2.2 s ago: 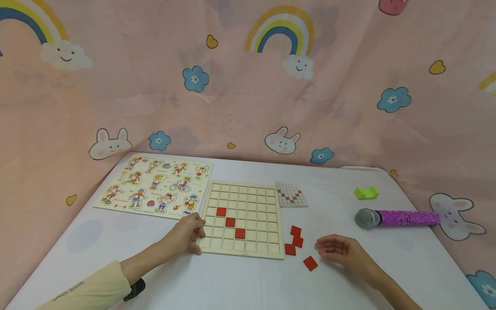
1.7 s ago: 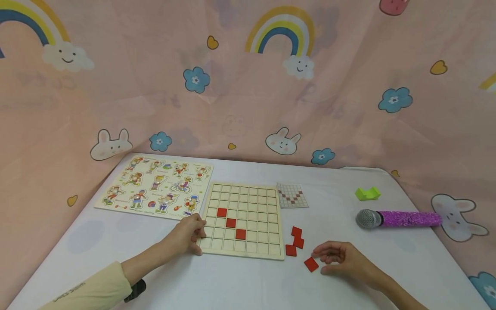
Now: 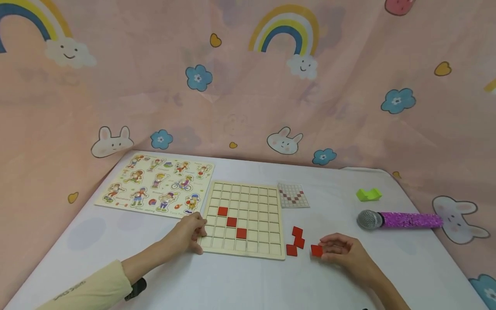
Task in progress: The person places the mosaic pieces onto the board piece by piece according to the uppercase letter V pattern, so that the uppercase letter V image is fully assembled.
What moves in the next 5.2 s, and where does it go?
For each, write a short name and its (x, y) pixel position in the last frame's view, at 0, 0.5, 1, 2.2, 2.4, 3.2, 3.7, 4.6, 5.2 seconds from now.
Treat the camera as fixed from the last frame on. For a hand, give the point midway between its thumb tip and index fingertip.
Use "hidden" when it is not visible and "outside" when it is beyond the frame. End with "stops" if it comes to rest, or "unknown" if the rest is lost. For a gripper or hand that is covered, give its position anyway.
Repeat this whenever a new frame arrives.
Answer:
red square mosaic tile: (316, 251) (310, 242) (291, 227) (254, 202) (248, 200) (227, 198) (221, 200) (216, 201) (214, 201)
right hand: (328, 247) (321, 237) (301, 223) (265, 199) (259, 198) (239, 195) (232, 195) (228, 197) (227, 197)

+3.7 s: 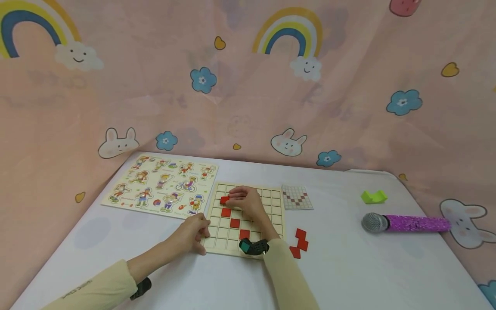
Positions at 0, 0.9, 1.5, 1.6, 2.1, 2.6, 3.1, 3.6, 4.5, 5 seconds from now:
right hand: (236, 197) (231, 198) (231, 198) (231, 198) (240, 195) (259, 196) (290, 204) (310, 217) (297, 242) (293, 244)

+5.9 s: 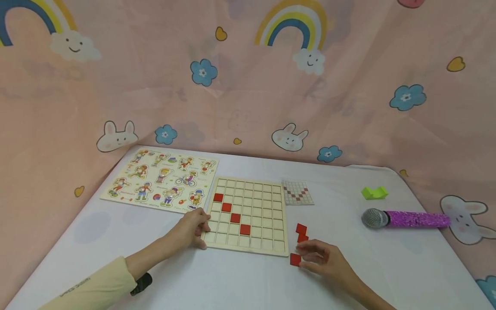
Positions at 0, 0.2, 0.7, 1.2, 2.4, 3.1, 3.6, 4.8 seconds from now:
red square mosaic tile: (295, 259) (295, 260) (295, 260) (295, 260) (300, 258) (299, 257) (298, 257) (298, 234)
right hand: (305, 254) (304, 256) (304, 258) (306, 258) (308, 256) (307, 257) (307, 256) (305, 233)

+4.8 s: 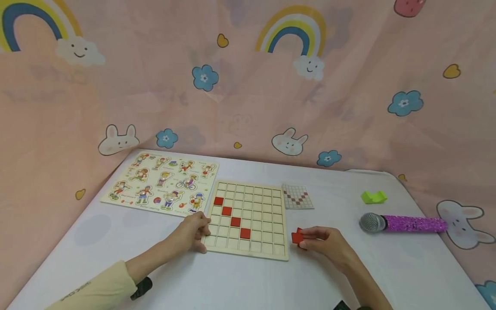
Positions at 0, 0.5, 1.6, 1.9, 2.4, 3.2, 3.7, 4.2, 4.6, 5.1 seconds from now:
red square mosaic tile: (298, 238) (283, 228) (263, 224) (261, 225) stops
right hand: (305, 236) (291, 227) (271, 223) (271, 223) (268, 223) (302, 217) (313, 229) (311, 234) (314, 243) (309, 244)

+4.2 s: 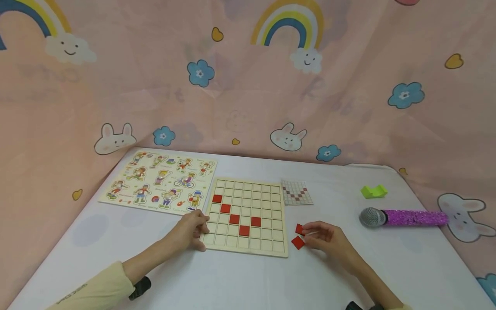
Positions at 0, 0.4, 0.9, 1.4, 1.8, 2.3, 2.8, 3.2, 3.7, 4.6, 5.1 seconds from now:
red square mosaic tile: (298, 243) (298, 242) (298, 242) (298, 243) (299, 245) (301, 248) (300, 245) (304, 235) (302, 226) (285, 213) (277, 212)
right hand: (311, 231) (314, 240) (309, 241) (308, 241) (309, 242) (311, 244) (310, 243) (313, 235) (312, 224) (295, 212) (286, 211)

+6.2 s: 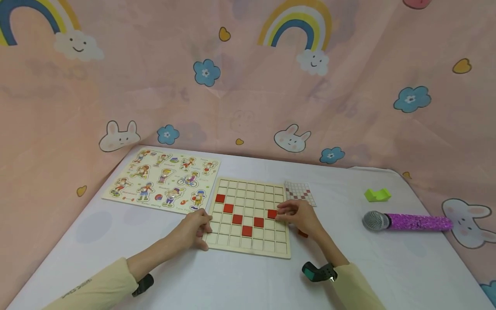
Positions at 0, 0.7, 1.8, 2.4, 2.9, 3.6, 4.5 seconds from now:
red square mosaic tile: (302, 233) (302, 233) (302, 233) (302, 233) (302, 233) (303, 229) (304, 219)
right hand: (284, 212) (282, 211) (300, 212) (319, 223) (314, 229) (312, 225) (314, 215)

